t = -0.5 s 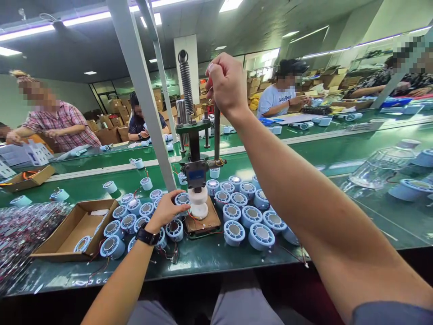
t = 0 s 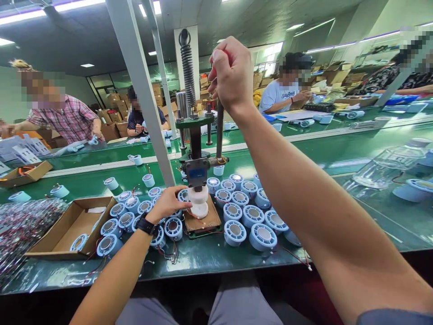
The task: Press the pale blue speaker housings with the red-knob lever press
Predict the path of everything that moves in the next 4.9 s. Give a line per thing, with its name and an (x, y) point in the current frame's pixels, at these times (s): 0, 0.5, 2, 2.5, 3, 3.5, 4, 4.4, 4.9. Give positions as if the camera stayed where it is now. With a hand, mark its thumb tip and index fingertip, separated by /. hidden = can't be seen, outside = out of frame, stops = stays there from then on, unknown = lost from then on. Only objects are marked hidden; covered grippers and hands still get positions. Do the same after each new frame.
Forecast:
pale blue speaker housing: (184, 197) (196, 204) (192, 252) (175, 248) stops
pale blue speaker housing: (219, 169) (219, 169) (219, 169) (209, 216) (198, 273) (202, 251) (211, 249) (209, 248) (207, 247)
pale blue slotted ring cover: hidden hidden hidden hidden hidden (203, 256) (211, 251) stops
left hand: (191, 202)/(190, 189) (207, 210)/(205, 198) (186, 252)/(194, 239) (164, 248)/(165, 228) (84, 229)/(81, 233) (192, 251)/(205, 244) (210, 266)/(204, 232) (212, 268)/(202, 236) (213, 266)/(205, 242)

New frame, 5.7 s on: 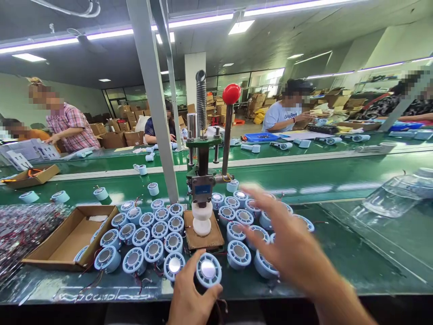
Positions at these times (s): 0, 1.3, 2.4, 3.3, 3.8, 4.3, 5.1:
pale blue speaker housing: (174, 265) (174, 265) (154, 252) (155, 250) (167, 257) (182, 266) (160, 232)
pale blue speaker housing: (208, 271) (198, 230) (169, 270) (174, 294) (307, 208) (301, 217) (301, 217)
pale blue slotted ring cover: (208, 269) hidden (168, 269) (174, 294) (305, 207) (298, 215) (298, 215)
pale blue speaker housing: (173, 243) (173, 243) (173, 243) (183, 258) (331, 199) (315, 202) (315, 202)
pale blue speaker housing: (134, 261) (134, 261) (134, 261) (133, 260) (146, 263) (159, 267) (142, 237)
left hand: (209, 280)/(200, 248) (208, 231)/(201, 206) (163, 283)/(168, 246) (154, 281)/(169, 256) unknown

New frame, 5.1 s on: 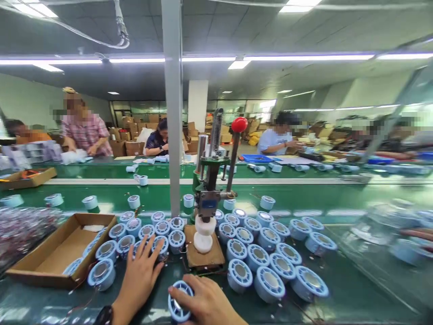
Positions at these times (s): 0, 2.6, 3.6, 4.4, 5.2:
pale blue speaker housing: hidden (160, 273) (166, 286) outside hidden
pale blue speaker housing: hidden (174, 243) (188, 286) (237, 290) (286, 273)
left hand: (156, 259)/(164, 241) (165, 293)/(165, 261) (163, 268)/(175, 252) (156, 232)/(156, 221) (160, 238)/(167, 223)
right hand: outside/(168, 292) (205, 287)/(185, 266) outside/(170, 274) (243, 307)/(235, 283) unknown

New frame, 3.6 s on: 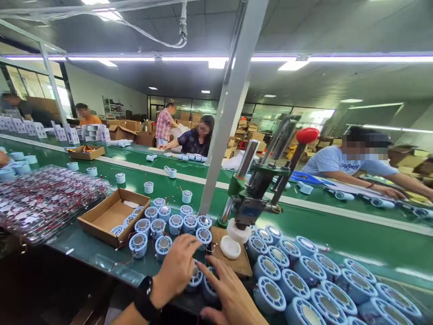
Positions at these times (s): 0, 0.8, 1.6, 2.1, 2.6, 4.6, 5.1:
pale blue speaker housing: (194, 274) outside hidden hidden hidden hidden hidden
pale blue speaker housing: (212, 283) (268, 308) (338, 315) (389, 320) (389, 320) hidden hidden
pale blue speaker housing: hidden (205, 221) (205, 221) (205, 221) (205, 221) (199, 233) (205, 246)
left hand: (191, 257)/(204, 246) (185, 223)/(186, 212) (188, 229)/(195, 217) (191, 233)/(195, 219) (172, 227)/(183, 211) (193, 239)/(196, 227) (185, 232)/(190, 220)
right hand: (204, 318)/(196, 265) outside/(273, 300) unknown

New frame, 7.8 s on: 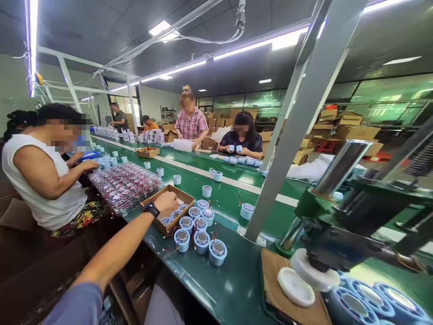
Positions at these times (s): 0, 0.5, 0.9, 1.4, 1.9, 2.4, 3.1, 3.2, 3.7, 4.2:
pale blue speaker housing: hidden hidden hidden outside (263, 319) (264, 320) (262, 267) (275, 261) (297, 280) (298, 281)
pale blue slotted ring cover: hidden hidden (179, 202) (245, 310) (262, 315) (263, 318) (261, 265) (274, 259) hidden hidden
left hand: (184, 205)/(182, 200) (180, 207)/(178, 205) (187, 205)/(188, 206) (234, 321)/(252, 293) outside/(259, 278) outside/(266, 284) (273, 288)/(266, 258) (289, 281)/(281, 253) (314, 298)/(304, 258) (310, 295)/(297, 252)

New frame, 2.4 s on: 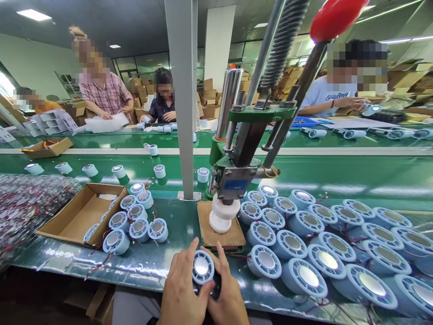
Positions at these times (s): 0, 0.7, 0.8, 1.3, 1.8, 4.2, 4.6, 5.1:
red-knob press lever: (337, 15) (337, 15) (319, 19) outside hidden (333, 17) stops
pale blue speaker housing: (202, 268) (194, 226) (202, 215) (219, 218) (220, 219) (185, 202) stops
pale blue slotted ring cover: (202, 266) (194, 223) (202, 212) hidden hidden (185, 198) stops
pale blue speaker housing: hidden hidden hidden hidden hidden (197, 272) (207, 274) (203, 272)
pale blue slotted ring cover: hidden hidden hidden hidden hidden hidden (177, 268) (181, 259)
left hand: (200, 279)/(198, 239) (202, 240)/(196, 216) (211, 227)/(205, 205) (229, 227)/(221, 199) (226, 226)/(216, 196) unknown
right hand: (208, 279)/(218, 243) (322, 71)/(336, 6) outside outside/(353, 3) unknown

